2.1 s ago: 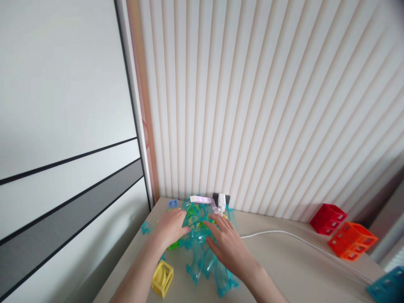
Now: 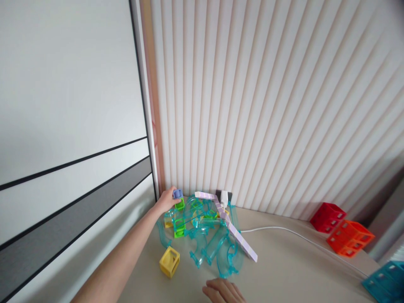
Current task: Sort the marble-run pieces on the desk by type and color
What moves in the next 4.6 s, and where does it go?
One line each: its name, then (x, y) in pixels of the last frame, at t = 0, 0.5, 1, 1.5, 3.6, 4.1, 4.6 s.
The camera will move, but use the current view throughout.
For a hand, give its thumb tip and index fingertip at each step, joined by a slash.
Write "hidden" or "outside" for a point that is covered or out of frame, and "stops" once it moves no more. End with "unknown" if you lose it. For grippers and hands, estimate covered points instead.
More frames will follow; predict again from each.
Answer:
blue cube block: (178, 194) (178, 179) (193, 227) (190, 231) outside stops
green cube block: (180, 204) (190, 184) (206, 241) (210, 242) (215, 234) (215, 234) (215, 241)
left hand: (180, 201)/(178, 194) (184, 187)/(176, 181) (196, 231)/(196, 225) (189, 240)/(187, 240) unknown

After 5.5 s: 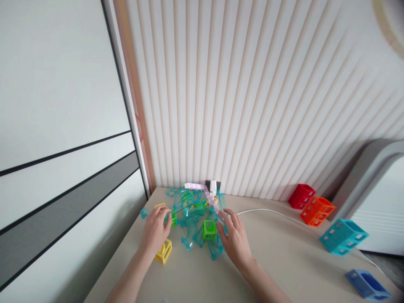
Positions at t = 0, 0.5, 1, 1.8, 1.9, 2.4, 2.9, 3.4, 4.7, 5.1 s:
purple and white snake puzzle: (217, 208) (215, 205) (216, 204) (216, 204) (215, 204) (218, 201) (224, 195) (227, 204) (215, 222) (231, 237)
left hand: (169, 214)/(171, 213) (170, 214)/(172, 212) (171, 215)/(172, 213) (170, 215)/(173, 215) (170, 216)/(173, 215) (172, 215)/(173, 211) (185, 200)/(181, 185) (198, 182)/(198, 193) (190, 180)/(193, 178) (217, 198)/(220, 195)
right hand: (220, 223)/(217, 212) (215, 209)/(212, 200) (215, 205)/(213, 196) (216, 209)/(215, 199) (215, 208)/(214, 198) (216, 202)/(214, 196) (228, 196)/(222, 192) (235, 198)/(228, 201) (211, 231)/(208, 210) (218, 209)/(216, 229)

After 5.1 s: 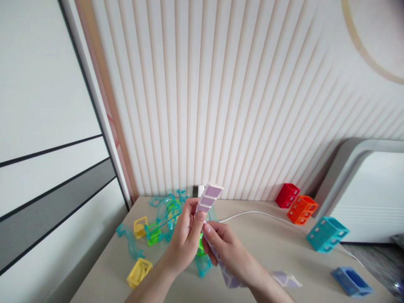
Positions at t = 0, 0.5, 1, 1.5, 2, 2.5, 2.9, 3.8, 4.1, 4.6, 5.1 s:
purple and white snake puzzle: (218, 256) (224, 225) (224, 220) (226, 225) (212, 210) (217, 222) (216, 232) (213, 230) (223, 248) (221, 227) (234, 229)
left hand: (201, 211)/(205, 206) (201, 209)/(205, 200) (205, 211)/(206, 205) (206, 214)/(207, 202) (209, 211)/(204, 207) (207, 218)/(211, 204) (211, 223)/(216, 210) (208, 216)/(211, 212) (203, 220)/(209, 212) (210, 213)/(208, 198) (213, 205)/(211, 194)
right hand: (203, 222)/(202, 245) (210, 216)/(210, 218) (217, 216)/(216, 204) (213, 219)/(211, 217) (214, 222)/(211, 205) (213, 222)/(204, 214) (206, 231)/(204, 238) (219, 224)/(220, 249) (222, 219)/(209, 256) (211, 222)/(204, 220) (227, 233)/(227, 247)

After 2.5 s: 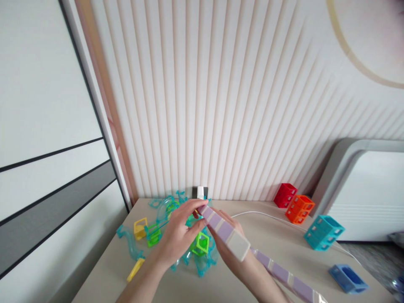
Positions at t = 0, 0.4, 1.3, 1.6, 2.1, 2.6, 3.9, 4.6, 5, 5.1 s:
purple and white snake puzzle: (215, 221) (213, 230) (211, 228) (220, 245) (219, 226) (230, 227) (214, 234) (206, 231) (202, 237) (203, 235)
left hand: (205, 217)/(209, 204) (208, 222)/(214, 209) (205, 215)/(209, 211) (201, 218)/(206, 211) (207, 211)/(206, 198) (210, 204)/(209, 194) (210, 224)/(203, 218) (215, 237)/(205, 227) (222, 245)/(208, 235) (222, 244)/(208, 234)
right hand: (211, 221)/(203, 213) (204, 229)/(203, 236) (216, 222)/(217, 246) (219, 217)/(207, 254) (209, 220)/(203, 219) (224, 230)/(224, 244) (219, 237)/(221, 255) (226, 250)/(216, 269) (217, 254)/(223, 278) (215, 252)/(224, 275)

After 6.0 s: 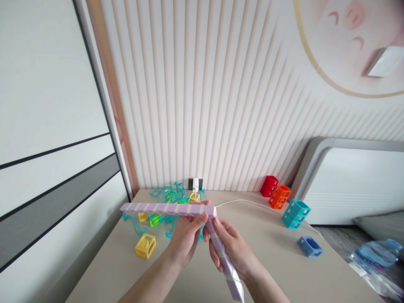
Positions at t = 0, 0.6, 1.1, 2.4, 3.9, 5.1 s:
purple and white snake puzzle: (199, 210) (196, 211) (198, 212) (183, 216) (247, 272) (278, 276)
left hand: (208, 212)/(206, 208) (204, 209)/(208, 213) (202, 209)/(198, 216) (202, 218)/(190, 212) (192, 261)/(186, 247) (230, 284)/(235, 282)
right hand: (213, 216)/(205, 231) (215, 215)/(205, 214) (219, 218)/(212, 213) (213, 218)/(207, 233) (312, 284)/(303, 271) (353, 280)/(339, 265)

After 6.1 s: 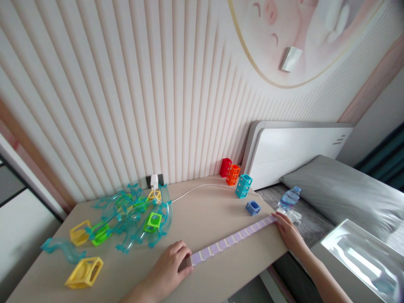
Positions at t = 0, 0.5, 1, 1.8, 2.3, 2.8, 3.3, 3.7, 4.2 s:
green cube block: (153, 221) (153, 221) (153, 221) (154, 219) (149, 230) (146, 230) (147, 233) (149, 232) (155, 226)
purple and white snake puzzle: (234, 239) (222, 239) stops
left hand: (188, 269)/(192, 260) (136, 225)/(144, 222) (136, 234)/(146, 228) (148, 239)/(146, 216) (133, 241)/(143, 230) (128, 244)/(140, 237) (133, 239)/(141, 226) (138, 243)/(145, 233) (97, 229)/(100, 219)
right hand: (277, 220)/(271, 215) (207, 218)/(198, 218) (165, 218)/(157, 216) (156, 226)/(153, 225) (154, 230)/(149, 231) (154, 236)/(147, 232) (155, 235)/(149, 225) (151, 243)/(148, 221) (158, 233)/(157, 218)

